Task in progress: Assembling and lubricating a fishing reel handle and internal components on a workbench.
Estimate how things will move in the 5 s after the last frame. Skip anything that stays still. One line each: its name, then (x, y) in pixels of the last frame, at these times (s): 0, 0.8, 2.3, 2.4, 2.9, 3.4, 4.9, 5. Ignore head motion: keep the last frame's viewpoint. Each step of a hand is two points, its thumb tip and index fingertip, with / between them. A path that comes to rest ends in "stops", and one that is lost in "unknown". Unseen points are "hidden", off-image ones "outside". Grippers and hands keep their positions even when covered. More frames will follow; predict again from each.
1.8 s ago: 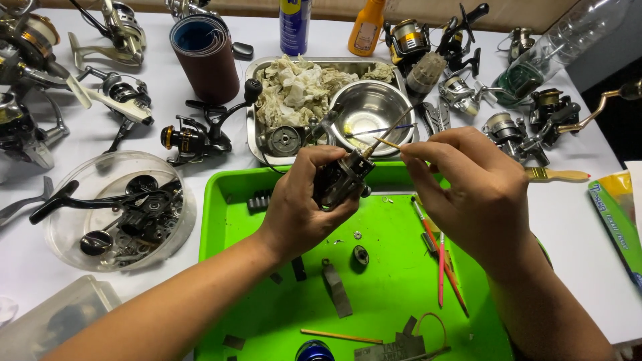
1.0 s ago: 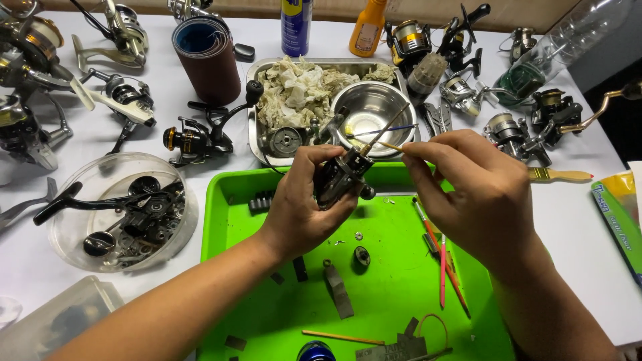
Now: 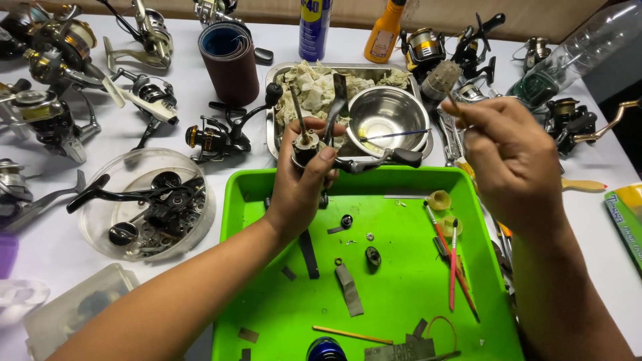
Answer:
black spinning reel body with shaft: (309, 150) (304, 157) (320, 171) (322, 171) (320, 162) (308, 154) (324, 166) (325, 171)
metal crank handle with black knob: (376, 162) (374, 160) (392, 190) (398, 164) (377, 199) (380, 173) (375, 220) (395, 191)
thin wooden applicator stick: (456, 106) (405, 191) stops
left hand: (332, 153)/(324, 132) (338, 152)/(312, 123) (350, 166)/(338, 170) (353, 166)/(340, 169) (351, 161)/(341, 168) (338, 154)/(328, 159) (354, 162)/(341, 166) (356, 169)/(340, 172)
right hand: (476, 130)/(451, 104) (408, 187)/(413, 158) (418, 218)/(419, 192) (423, 163)/(424, 138) (389, 224)/(395, 205) (399, 183)/(407, 169) (387, 264)/(388, 242) (418, 220)/(422, 197)

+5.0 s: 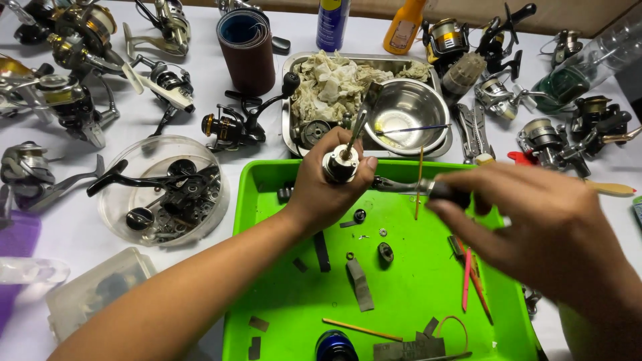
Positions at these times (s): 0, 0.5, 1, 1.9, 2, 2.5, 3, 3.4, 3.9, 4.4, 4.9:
metal crank handle with black knob: (413, 187) (416, 186) (419, 168) (413, 182) (414, 156) (424, 164) (407, 164) (413, 166) (408, 167) (406, 161) (407, 168)
right hand: (436, 217)/(442, 193) (436, 208)/(442, 188) (439, 179)/(452, 155) (430, 196)/(441, 178) (439, 152)/(448, 130) (449, 161)/(458, 140) (419, 170)/(420, 154) (434, 167)/(430, 153) (427, 170)/(430, 154) (431, 160)/(428, 144) (426, 168)/(430, 159)

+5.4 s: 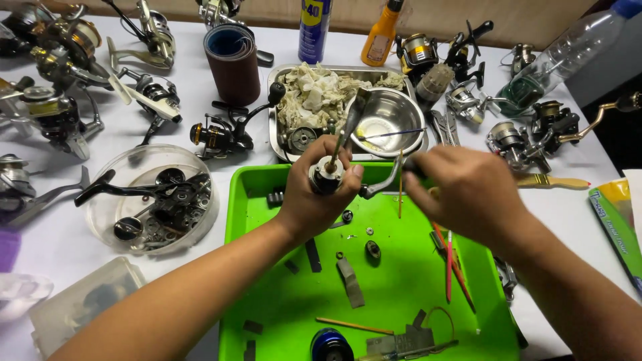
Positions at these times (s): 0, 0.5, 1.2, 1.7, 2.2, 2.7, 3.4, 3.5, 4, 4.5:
black spinning reel body with shaft: (327, 173) (334, 180) (329, 175) (327, 173) (323, 170) (325, 171) (320, 165) (327, 170) (308, 151) (326, 162)
metal crank handle with black knob: (392, 176) (408, 178) (378, 188) (372, 206) (366, 217) (376, 217) (368, 190) (371, 219) (367, 182) (394, 158)
left hand: (355, 171)/(346, 173) (363, 176)/(349, 176) (357, 169)/(346, 172) (356, 168)/(345, 172) (351, 165)/(340, 169) (355, 165)/(343, 168) (349, 157)/(339, 160) (356, 165)/(344, 169) (340, 147)/(329, 153) (359, 161)/(346, 162)
right hand: (405, 174)/(412, 171) (431, 177)/(438, 171) (388, 196)/(392, 190) (377, 227)/(385, 225) (370, 257)/(382, 249) (385, 258)/(395, 249) (382, 216)/(388, 212) (373, 259)/(393, 255) (383, 211)/(390, 210) (414, 149)/(418, 138)

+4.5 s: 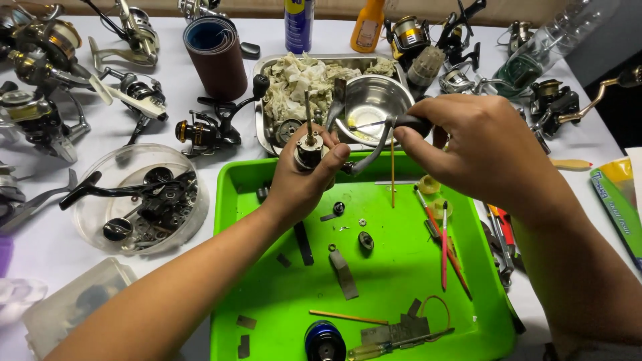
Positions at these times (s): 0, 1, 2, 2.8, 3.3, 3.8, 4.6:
black spinning reel body with shaft: (310, 152) (297, 135) (315, 146) (379, 184) (369, 204) (349, 191) (284, 128)
metal crank handle with black knob: (381, 145) (397, 162) (360, 278) (371, 280) stops
left hand: (343, 150)/(332, 151) (321, 128)/(319, 135) (292, 142)/(333, 108) (350, 189)/(381, 147) (363, 174)/(383, 174) (352, 158)/(360, 173) (258, 109)/(272, 116)
right hand: (400, 135)/(405, 123) (396, 180)/(392, 155) (358, 276)/(355, 273) (381, 96)/(367, 111) (349, 167)/(335, 155) (361, 128)/(333, 119) (358, 54)/(349, 56)

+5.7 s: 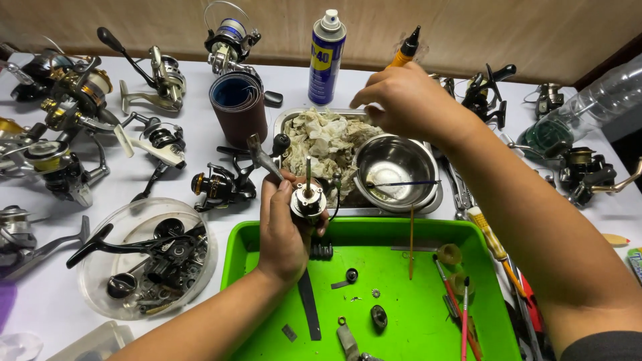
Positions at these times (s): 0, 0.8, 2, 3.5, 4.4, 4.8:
black spinning reel body with shaft: (307, 202) (312, 203) (334, 236) (328, 215) (331, 205) (332, 203)
crumpled stained white tissue: hidden (386, 130) hidden (377, 228) (363, 228) (367, 222)
left hand: (286, 185)/(294, 180) (292, 187)/(300, 184) (327, 195)/(351, 203) (304, 188)/(320, 189) (302, 186)/(308, 180) (306, 185)/(309, 180)
right hand: (370, 112)/(359, 110) (393, 116)/(409, 108) (351, 237)/(339, 232) (368, 213)/(365, 202) (358, 221)/(360, 195) (366, 206)/(368, 186)

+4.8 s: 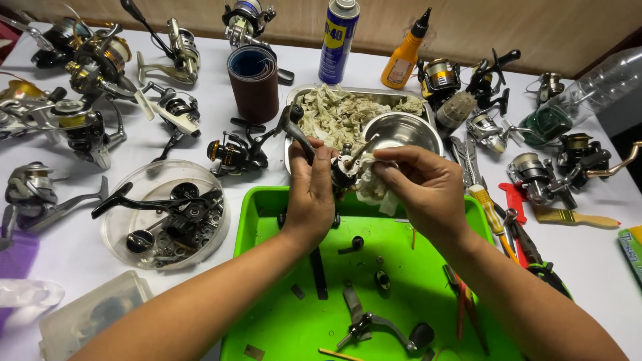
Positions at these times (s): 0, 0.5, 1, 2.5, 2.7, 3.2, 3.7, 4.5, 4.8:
crumpled stained white tissue: (375, 187) (381, 177) (393, 175) (392, 183) (390, 184) (386, 182) (391, 185) (382, 186) (383, 196)
left hand: (318, 152)/(320, 148) (336, 164)/(330, 149) (354, 177)/(333, 142) (368, 186)/(341, 151) (368, 187)/(343, 154) (372, 185)/(353, 141) (369, 184)/(358, 149) (367, 182)/(353, 152) (364, 179)/(351, 152)
right hand: (375, 171)/(377, 153) (368, 171)/(368, 155) (391, 162)/(389, 148) (383, 174)/(381, 166) (384, 175)/(384, 168) (383, 176)/(385, 168) (385, 174)/(384, 166) (375, 178)/(375, 173) (383, 186)/(380, 178)

